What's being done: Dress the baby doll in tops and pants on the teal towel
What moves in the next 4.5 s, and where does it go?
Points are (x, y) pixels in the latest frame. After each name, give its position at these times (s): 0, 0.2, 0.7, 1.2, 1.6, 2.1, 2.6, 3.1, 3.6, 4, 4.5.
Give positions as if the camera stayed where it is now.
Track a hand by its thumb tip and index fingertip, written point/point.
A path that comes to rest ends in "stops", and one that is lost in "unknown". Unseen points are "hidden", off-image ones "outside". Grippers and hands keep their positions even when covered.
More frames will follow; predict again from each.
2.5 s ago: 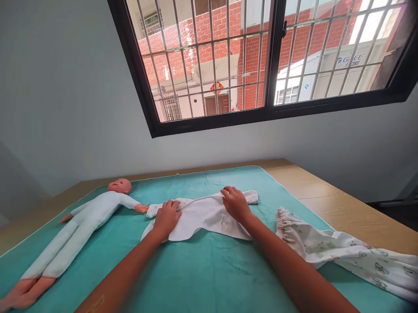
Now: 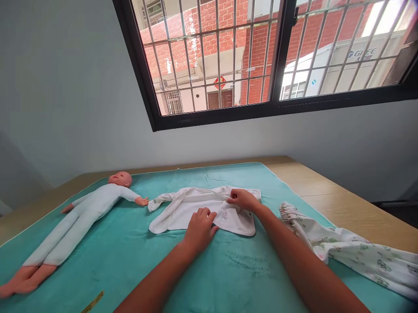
white printed baby top: (201, 207) (205, 205) (202, 208) (197, 211) (198, 213) (200, 217) (199, 225) (203, 222) (204, 219) (200, 219) (200, 219)
left hand: (216, 227)/(216, 219) (218, 221)/(219, 224) (227, 231)/(226, 236) (168, 236)/(174, 230) (161, 226)/(167, 226) (160, 237)/(166, 237) (157, 245)/(158, 250) (205, 212)/(206, 204) (197, 201)/(197, 196) stops
right hand: (228, 198)/(234, 200) (233, 191)/(235, 195) (234, 189)/(235, 192) (218, 227)/(219, 223) (240, 226)/(239, 222) (250, 223)/(249, 227) (273, 236)/(271, 244) (212, 210)/(210, 204) (215, 201)/(213, 195) (215, 201)/(213, 196) (207, 207)/(207, 197)

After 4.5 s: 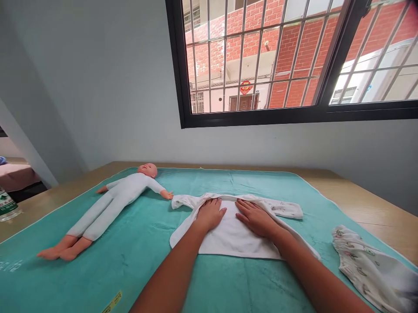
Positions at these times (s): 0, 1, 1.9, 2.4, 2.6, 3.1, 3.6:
right hand: (237, 215)/(235, 203) (239, 213)/(234, 205) (238, 213)/(234, 205) (241, 212)/(234, 205) (243, 212)/(234, 205) (248, 215)/(234, 205) (248, 215)/(234, 205)

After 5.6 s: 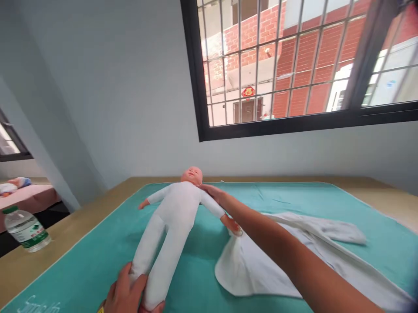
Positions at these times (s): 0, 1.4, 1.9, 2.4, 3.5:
baby doll with white cloth body: hidden (306, 245) (301, 244) (296, 243) (300, 249)
white printed baby top: (294, 250) (294, 250) (294, 250) (294, 250) (262, 260)

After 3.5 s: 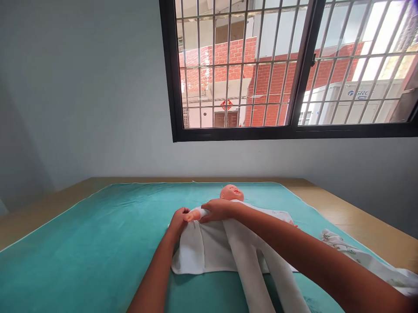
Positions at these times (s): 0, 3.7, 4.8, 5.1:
baby doll with white cloth body: (243, 231) (239, 249) stops
white printed baby top: (212, 243) (217, 225) (236, 225) (242, 235)
right hand: (202, 217)/(205, 209) (229, 199)/(224, 199) (227, 202)/(221, 202) (230, 204)/(225, 204)

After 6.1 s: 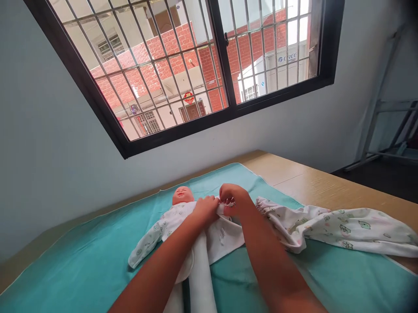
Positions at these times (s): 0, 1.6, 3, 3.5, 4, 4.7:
baby doll with white cloth body: (195, 243) (184, 239) hidden (176, 237) stops
white printed baby top: (180, 224) (206, 233) (204, 221) (181, 234) (181, 236) (175, 222)
left hand: (218, 213)/(218, 206) (199, 206)/(202, 202) unknown
right hand: (220, 204)/(222, 200) (207, 195)/(209, 195) (189, 177)/(189, 177) (169, 221)/(163, 205) unknown

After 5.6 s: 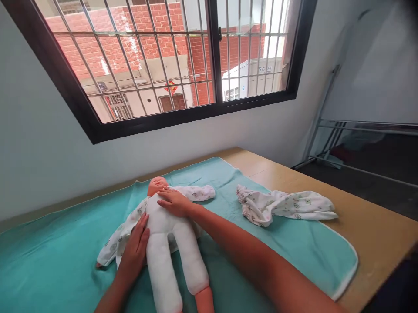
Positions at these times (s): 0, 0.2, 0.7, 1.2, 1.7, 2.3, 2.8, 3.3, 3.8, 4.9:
white printed baby pants: (282, 206) (282, 206) (277, 208) (266, 207) (208, 235) outside outside outside outside outside
left hand: (146, 228)/(149, 215) (145, 229)/(146, 218) (148, 237)/(151, 227) (147, 239)/(151, 230) (174, 254)/(173, 224) (90, 292)/(111, 255) outside outside outside/(204, 299) outside
right hand: (157, 203)/(155, 199) (179, 207)/(172, 200) (245, 214)/(242, 210) (251, 208)/(248, 211) (198, 192)/(204, 182) outside/(200, 305) unknown

